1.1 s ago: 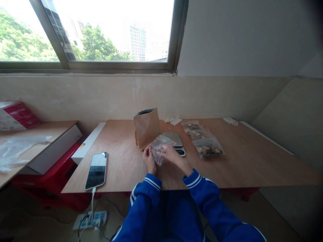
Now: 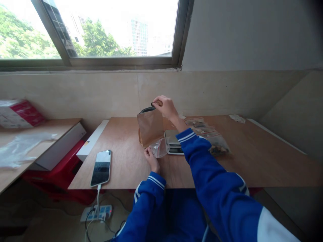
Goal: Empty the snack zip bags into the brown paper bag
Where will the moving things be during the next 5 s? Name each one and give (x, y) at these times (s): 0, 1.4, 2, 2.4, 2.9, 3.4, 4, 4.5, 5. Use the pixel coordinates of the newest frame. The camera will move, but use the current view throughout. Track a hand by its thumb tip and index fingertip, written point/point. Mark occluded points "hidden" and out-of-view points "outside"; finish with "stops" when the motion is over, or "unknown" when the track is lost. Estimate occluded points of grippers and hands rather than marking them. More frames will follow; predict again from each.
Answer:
clear snack zip bag: (158, 149) (159, 148) (167, 147) (185, 155) (192, 167) (172, 159) (155, 164) (153, 167) (150, 169)
clear snack zip bag: (217, 145) (217, 145) (217, 145) (217, 145) (217, 145) (217, 145) (217, 145) (217, 147) (213, 159)
left hand: (149, 148)/(150, 149) (150, 147)/(151, 148) (153, 146)/(155, 147) (165, 149)/(164, 146) (172, 156)/(173, 156) (154, 154)/(151, 155) (148, 166)/(149, 158) unknown
right hand: (153, 106)/(152, 106) (143, 107)/(144, 108) (172, 142)/(176, 142) (185, 150)/(187, 150) (184, 152)/(185, 149) (176, 160)/(174, 155) (203, 161)/(204, 154) (224, 157)/(224, 151) (218, 152)/(217, 154)

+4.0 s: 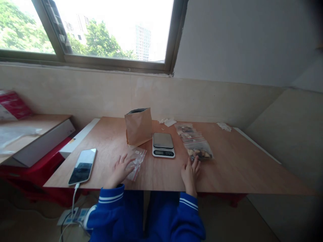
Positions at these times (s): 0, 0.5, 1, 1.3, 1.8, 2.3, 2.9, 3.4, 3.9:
clear snack zip bag: (133, 163) (129, 165) (123, 166) stops
clear snack zip bag: (199, 151) (198, 151) (191, 162) (166, 164) (151, 158) (141, 154) (143, 155) (155, 153) (139, 149)
right hand: (186, 165)/(189, 158) (203, 161)/(205, 155) (195, 155)/(195, 157) (180, 153)/(182, 156) (158, 155)/(157, 154) (147, 158)/(146, 161) (156, 154)/(157, 158) (170, 150)/(167, 153) (154, 151)/(150, 148)

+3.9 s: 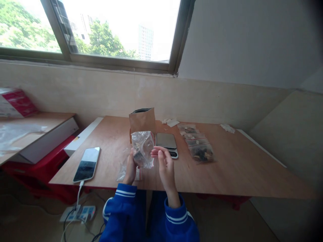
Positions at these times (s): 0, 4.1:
right hand: (160, 151)/(155, 149) (163, 131)/(159, 131)

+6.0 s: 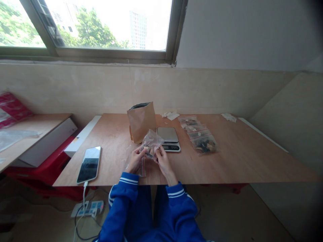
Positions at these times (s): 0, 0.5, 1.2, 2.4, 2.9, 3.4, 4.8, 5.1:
handful of dried snack pieces: hidden hidden hidden (161, 155) (164, 144) (152, 101) hidden hidden
right hand: (155, 148)/(154, 146) (150, 151)/(152, 147) (153, 148)/(152, 149) (161, 148)/(158, 146) (165, 139)/(164, 136) (151, 92)/(150, 96) (132, 103)/(135, 106) (134, 101)/(136, 103)

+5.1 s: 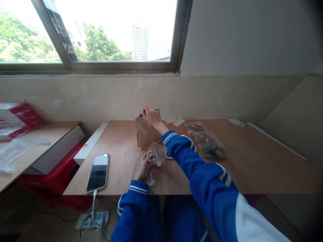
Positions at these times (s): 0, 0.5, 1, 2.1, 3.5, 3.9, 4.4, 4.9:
handful of dried snack pieces: hidden hidden hidden hidden hidden hidden (173, 149) (144, 110)
right hand: (142, 110)/(143, 111) (141, 110)/(143, 113) (141, 108)/(145, 113) (141, 106)/(141, 107) (159, 156)/(159, 150) (159, 156)/(158, 153) (172, 146)/(171, 145) (141, 109)/(140, 109)

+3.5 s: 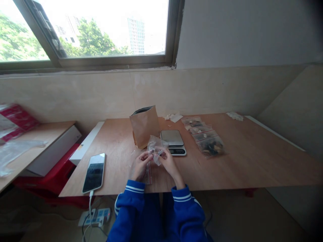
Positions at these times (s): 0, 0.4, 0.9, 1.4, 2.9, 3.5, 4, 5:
clear snack zip bag: (157, 149) (156, 149) (152, 153) (151, 154) (153, 153) (163, 149) (161, 160) (140, 166)
handful of dried snack pieces: hidden hidden (170, 146) (138, 107) hidden hidden hidden hidden
left hand: (152, 155)/(151, 153) (151, 154)/(148, 157) (145, 152)/(144, 154) (145, 153)/(144, 154) (146, 154)/(145, 154) (151, 155)/(149, 153) (154, 162)/(153, 158) (133, 162)/(130, 158)
right hand: (155, 154)/(156, 148) (155, 154)/(154, 151) (168, 143)/(168, 142) (135, 106)/(134, 106) (162, 135)/(165, 124) (172, 150)/(171, 151) (170, 153)/(170, 152) (203, 162)/(201, 155)

